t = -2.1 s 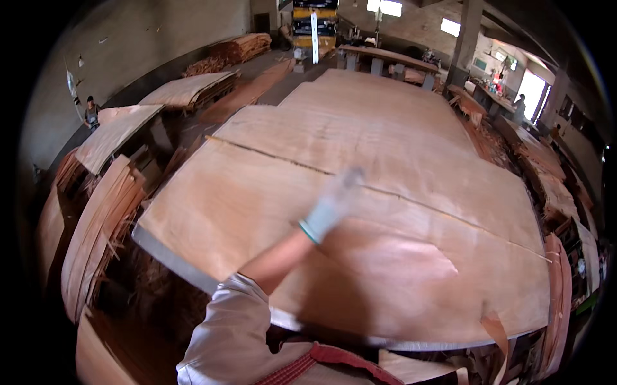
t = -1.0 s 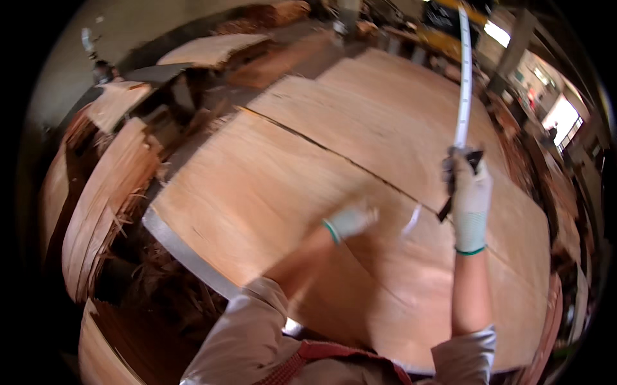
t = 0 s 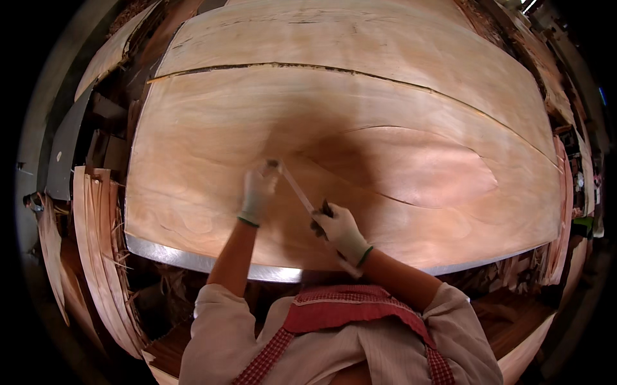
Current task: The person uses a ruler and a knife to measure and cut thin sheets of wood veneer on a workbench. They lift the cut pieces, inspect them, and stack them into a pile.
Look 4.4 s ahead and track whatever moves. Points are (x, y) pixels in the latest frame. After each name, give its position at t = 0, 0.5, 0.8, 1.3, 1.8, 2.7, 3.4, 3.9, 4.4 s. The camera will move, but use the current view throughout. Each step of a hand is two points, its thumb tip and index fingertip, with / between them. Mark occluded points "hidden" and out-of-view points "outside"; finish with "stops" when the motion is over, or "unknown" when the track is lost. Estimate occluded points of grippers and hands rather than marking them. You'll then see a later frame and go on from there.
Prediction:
black utility knife: (326, 214) (334, 195) (431, 226) (447, 236) (499, 195) (467, 151) (445, 170) (414, 143) (453, 166)
white perforated tape strip: (299, 193) (318, 180) (424, 187) (448, 223) (484, 216) (491, 185) (439, 167) (407, 143) hidden
left hand: (280, 163)/(280, 161) (308, 154)/(304, 142) (351, 145)/(350, 131) (456, 210)/(461, 188) (484, 191)/(495, 183) (461, 154)/(471, 145) (394, 141)/(388, 121) (395, 141)/(398, 129) (429, 146)/(435, 133)
right hand: (316, 211)/(316, 217) (332, 194)/(336, 196) (424, 208)/(422, 211) (446, 230)/(445, 234) (494, 193)/(493, 195) (466, 155)/(468, 156) (438, 165)/(441, 168) (411, 139)/(413, 140) (447, 160)/(447, 169)

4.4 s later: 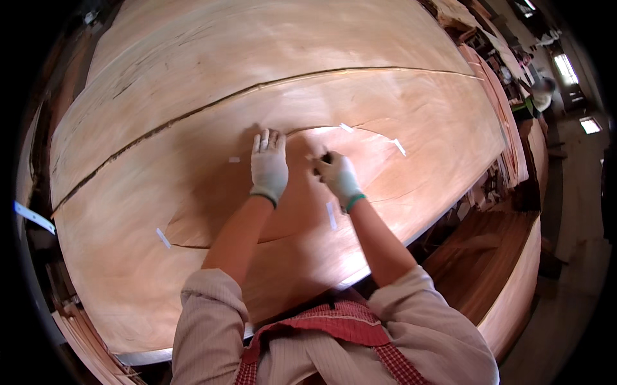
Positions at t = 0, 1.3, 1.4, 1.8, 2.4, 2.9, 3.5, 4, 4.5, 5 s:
black utility knife: (326, 159) (370, 271) (378, 268) (378, 280) (369, 295) (330, 203) hidden hidden (197, 324) (137, 357)
large veneer sheet: (280, 98) (237, 132) (229, 133) (227, 135) (209, 135) (236, 131) (165, 162) (55, 254) stops
oval veneer scrap: hidden hidden hidden hidden hidden (262, 207) (372, 283) hidden hidden hidden
left hand: (286, 152)/(288, 131) (249, 333)/(235, 316) (237, 331)/(228, 319) (223, 326)/(206, 310) (206, 315)/(206, 310) (109, 317)/(103, 307) (202, 343)/(199, 331) (236, 313)/(235, 311) (190, 366)/(184, 361) (142, 381)/(138, 378)
right hand: (314, 157)/(321, 165) (368, 263)/(364, 268) (375, 263)/(371, 268) (373, 272)/(368, 280) (364, 302)/(357, 305) (333, 209)/(338, 205) (387, 278)/(387, 267) (318, 281)/(316, 269) (188, 328)/(191, 320) (136, 358)/(140, 357)

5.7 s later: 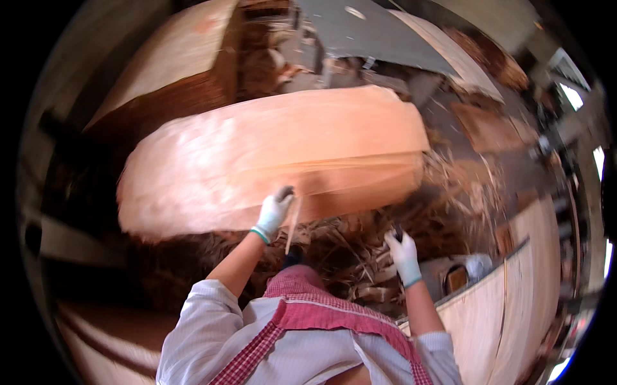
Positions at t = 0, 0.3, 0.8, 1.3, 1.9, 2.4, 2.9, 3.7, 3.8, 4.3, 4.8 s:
black utility knife: (398, 234) (408, 178) (404, 156) (408, 156) (368, 179) (422, 183) (492, 174) (541, 226) (541, 232) (546, 248) (543, 256)
long pinkish veneer piece: (275, 149) (275, 149) (313, 147) (321, 150) (313, 163) (328, 165) (389, 155) (494, 173) (505, 179) (537, 208) (547, 256)
left hand: (292, 197)/(293, 190) (288, 166)/(287, 160) (295, 181)/(300, 189) (281, 164)/(286, 169) (278, 177)/(283, 182) (247, 186)/(250, 185) (243, 108)/(236, 100) (484, 98)/(481, 97) (501, 115)/(499, 114) (542, 170)/(541, 171) (561, 262)/(559, 264)
right hand: (388, 235)/(388, 238) (400, 169)/(399, 172) (400, 150)/(404, 161) (402, 152)/(401, 161) (371, 182)/(374, 182) (417, 177)/(417, 178) (485, 164)/(483, 166) (540, 221)/(538, 220) (542, 230)/(540, 227) (550, 253)/(547, 250) (547, 264)/(545, 263)

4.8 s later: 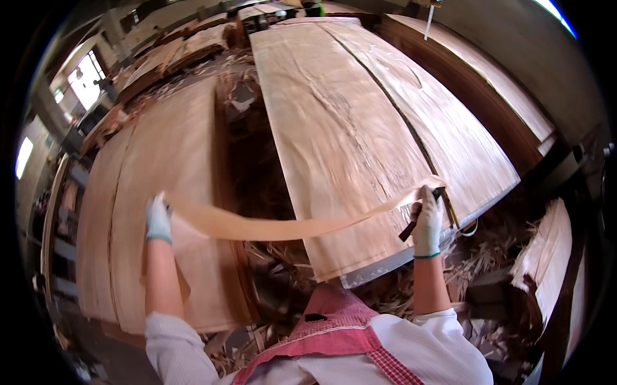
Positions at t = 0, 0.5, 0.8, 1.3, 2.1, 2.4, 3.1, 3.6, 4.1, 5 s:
black utility knife: (421, 213) (465, 207) (462, 287) (393, 260) (378, 255) (382, 258) (350, 158) (353, 144) (297, 74) (323, 142)
long pinkish veneer piece: (260, 229) (312, 69) (371, 99) (349, 114) (358, 144) (363, 146) (346, 116) (333, 98) (331, 206) (331, 206)
left hand: (159, 194)/(161, 194) (273, 18)/(275, 18) (322, 72)/(322, 70) (320, 106)/(319, 104) (310, 110)/(307, 110) (314, 113)/(312, 113) (315, 111)/(310, 107) (299, 81)/(302, 78) (291, 74)/(298, 71) (323, 110)/(330, 104)
right hand: (426, 187)/(420, 194) (484, 195)/(484, 188) (495, 264)/(489, 265) (408, 249)/(404, 251) (378, 248)/(372, 253) (382, 252)/(376, 257) (350, 159)/(353, 161) (350, 143)/(353, 146) (297, 75)/(300, 78) (323, 144)/(325, 146)

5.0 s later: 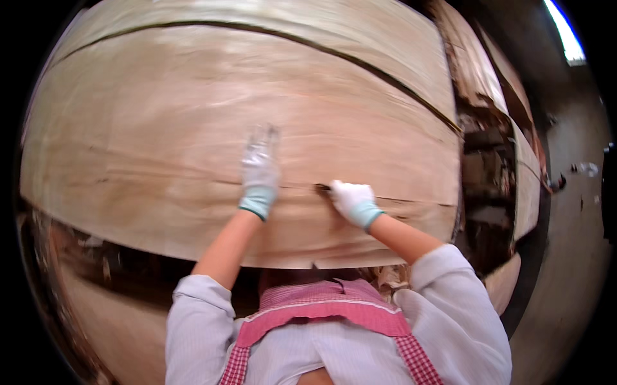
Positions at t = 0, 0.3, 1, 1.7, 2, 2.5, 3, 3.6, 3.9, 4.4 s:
black utility knife: (325, 189) (399, 197) (383, 182) (128, 131) (123, 138) (247, 103) (339, 120) (433, 156) (392, 155) (389, 151)
narrow veneer offcut strip: hidden hidden hidden hidden hidden hidden hidden (362, 120) (330, 109) (284, 74)
left hand: (248, 149)/(244, 129) (303, 158)/(306, 139) (298, 149)/(291, 128) (121, 150)/(100, 135) (120, 149)/(110, 134) (181, 117)/(176, 102) (316, 121)/(319, 104) (319, 119)/(322, 108) (322, 108)/(324, 99) (111, 122)/(111, 108)
right hand: (333, 193)/(337, 191) (407, 201)/(409, 199) (389, 187)/(388, 180) (135, 128)/(138, 123) (127, 134)/(129, 130) (261, 104)/(265, 100) (354, 126)/(354, 124) (434, 158)/(437, 154) (394, 162)/(400, 156) (393, 159)/(399, 154)

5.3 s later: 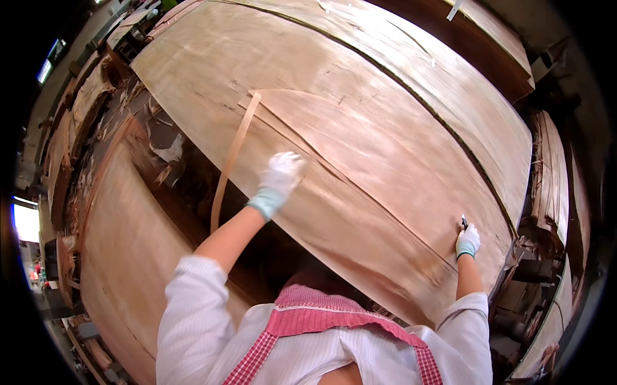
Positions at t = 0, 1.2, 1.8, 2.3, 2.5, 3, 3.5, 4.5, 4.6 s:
black utility knife: (464, 224) (510, 143) (455, 20) (409, 63) (399, 99) (436, 179) (358, 162) (262, 150) (263, 151)
white perforated tape strip: (454, 10) (454, 10) (456, 1) (421, 24) (420, 29) (414, 219) (336, 135) (253, 119) (256, 119)
left hand: (294, 174)/(299, 161) (198, 144)/(196, 139) outside outside outside (484, 138)/(488, 130) (335, 110)/(345, 108) (257, 89)/(255, 82) (259, 96)/(258, 86)
right hand: (464, 230)/(469, 229) (501, 133)/(501, 136) (449, 4)/(445, 5) (407, 59)/(416, 58) (400, 95)/(412, 89) (428, 168)/(416, 156) (341, 150)/(353, 137) (255, 139)/(254, 144) (255, 139)/(255, 144)

